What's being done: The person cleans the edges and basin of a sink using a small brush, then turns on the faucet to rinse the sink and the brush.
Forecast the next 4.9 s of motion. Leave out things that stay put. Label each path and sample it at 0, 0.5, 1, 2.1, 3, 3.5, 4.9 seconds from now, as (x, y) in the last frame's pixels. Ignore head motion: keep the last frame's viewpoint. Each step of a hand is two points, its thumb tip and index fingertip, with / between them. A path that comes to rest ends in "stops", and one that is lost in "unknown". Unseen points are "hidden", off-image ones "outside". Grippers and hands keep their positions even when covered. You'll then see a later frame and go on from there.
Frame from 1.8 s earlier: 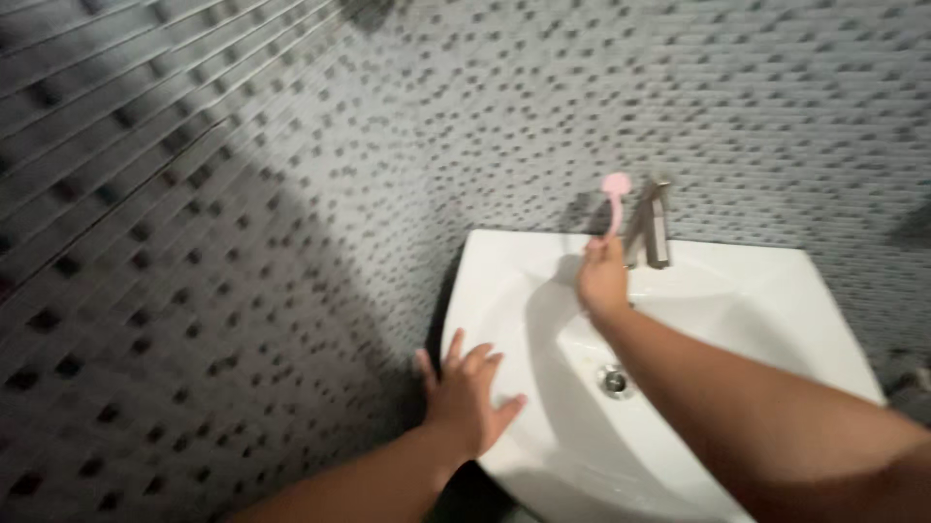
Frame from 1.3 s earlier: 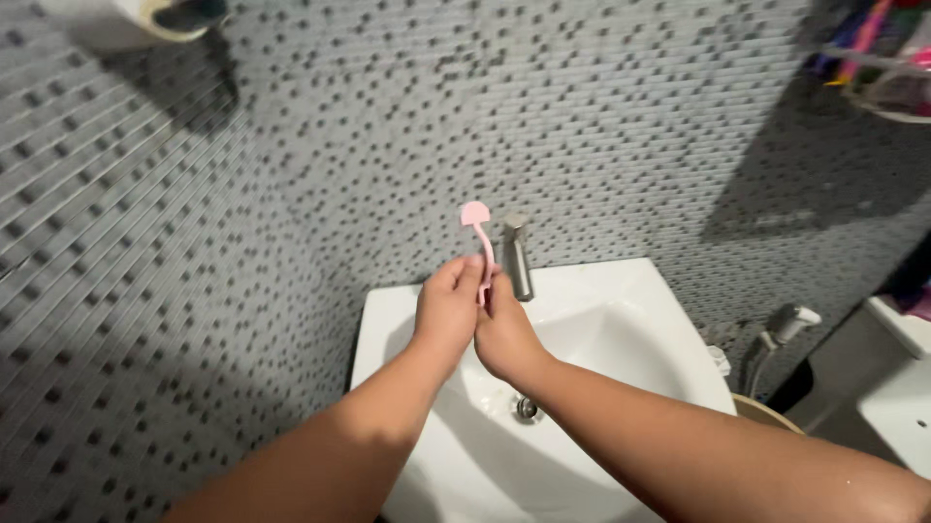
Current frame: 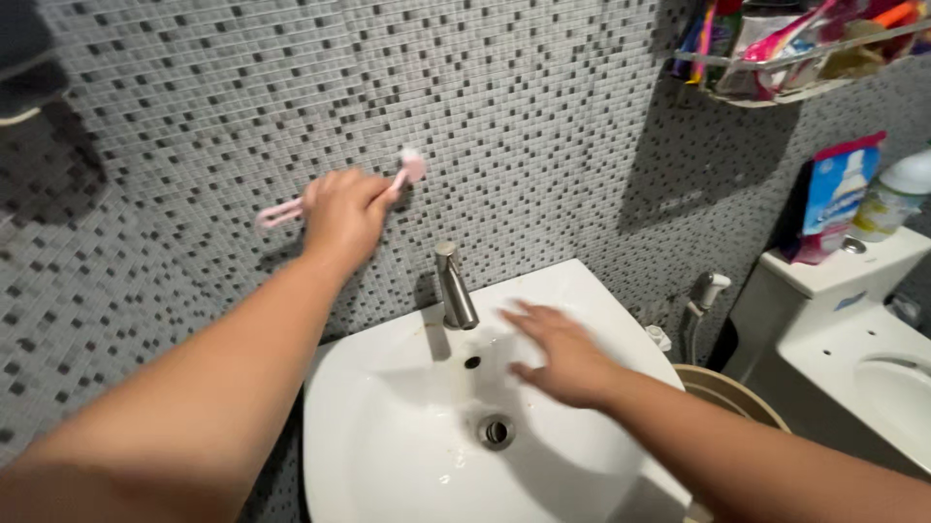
small pink brush: (343, 196) (365, 186) (349, 192) (340, 214) (365, 228) (378, 211) (306, 238)
left hand: (393, 201)/(390, 199) (412, 199)/(408, 199) (397, 201)/(397, 200) (386, 223)/(388, 220) (405, 247)/(407, 246) (418, 223)/(421, 224) (368, 224)/(357, 238)
right hand: (516, 372)/(503, 308) (621, 380)/(639, 329) (625, 382)/(631, 328) (628, 388)/(623, 330) (627, 388)/(622, 331) (625, 389)/(622, 330) (619, 388)/(618, 325)

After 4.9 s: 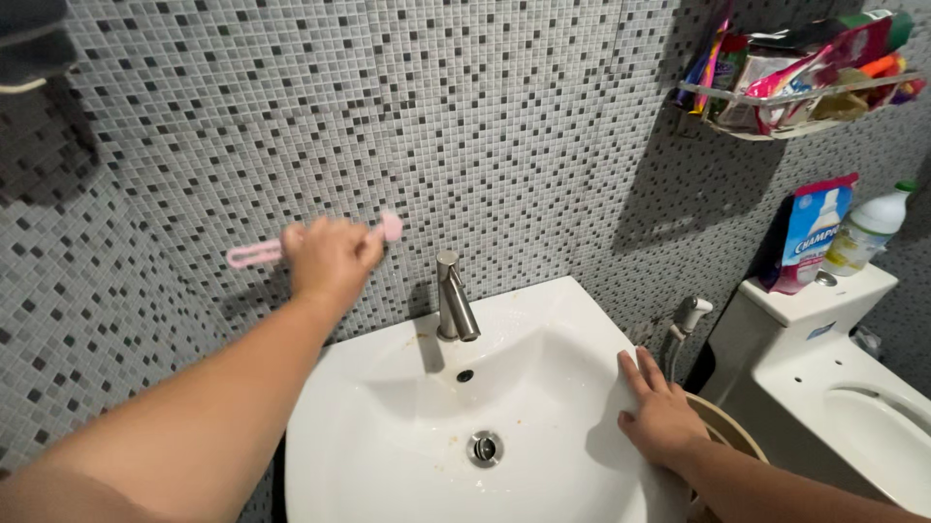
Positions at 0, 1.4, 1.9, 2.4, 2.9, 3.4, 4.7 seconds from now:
small pink brush: (317, 245) (349, 249) (328, 284) (335, 314) (342, 324) (366, 317) (316, 370)
left hand: (381, 235)/(369, 248) (407, 254)/(391, 270) (384, 283)/(370, 298) (390, 313)/(376, 330) (394, 327)/(378, 342) (418, 314)/(402, 333) (360, 331)/(353, 349)

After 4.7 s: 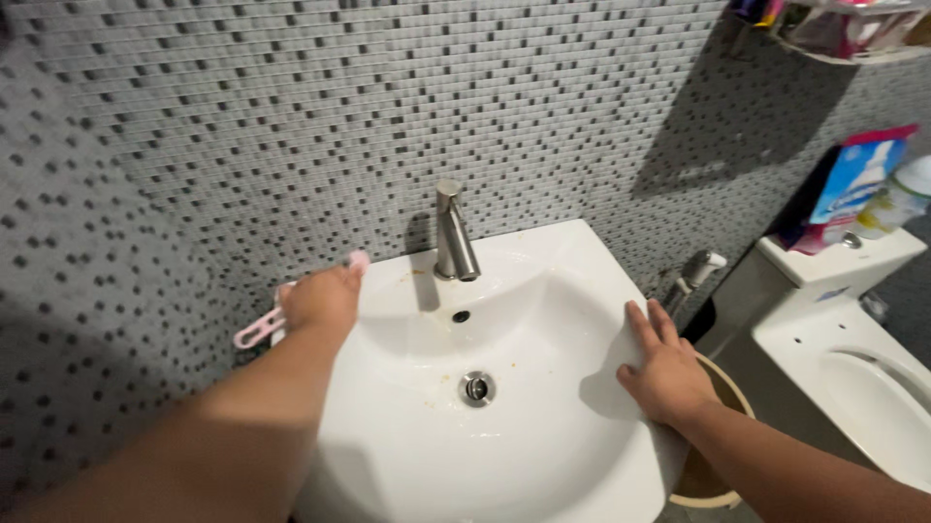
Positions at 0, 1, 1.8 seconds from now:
small pink brush: (305, 302) (274, 262) (260, 224)
left hand: (353, 264)/(345, 284) (225, 212)/(236, 214) (229, 177)/(243, 181)

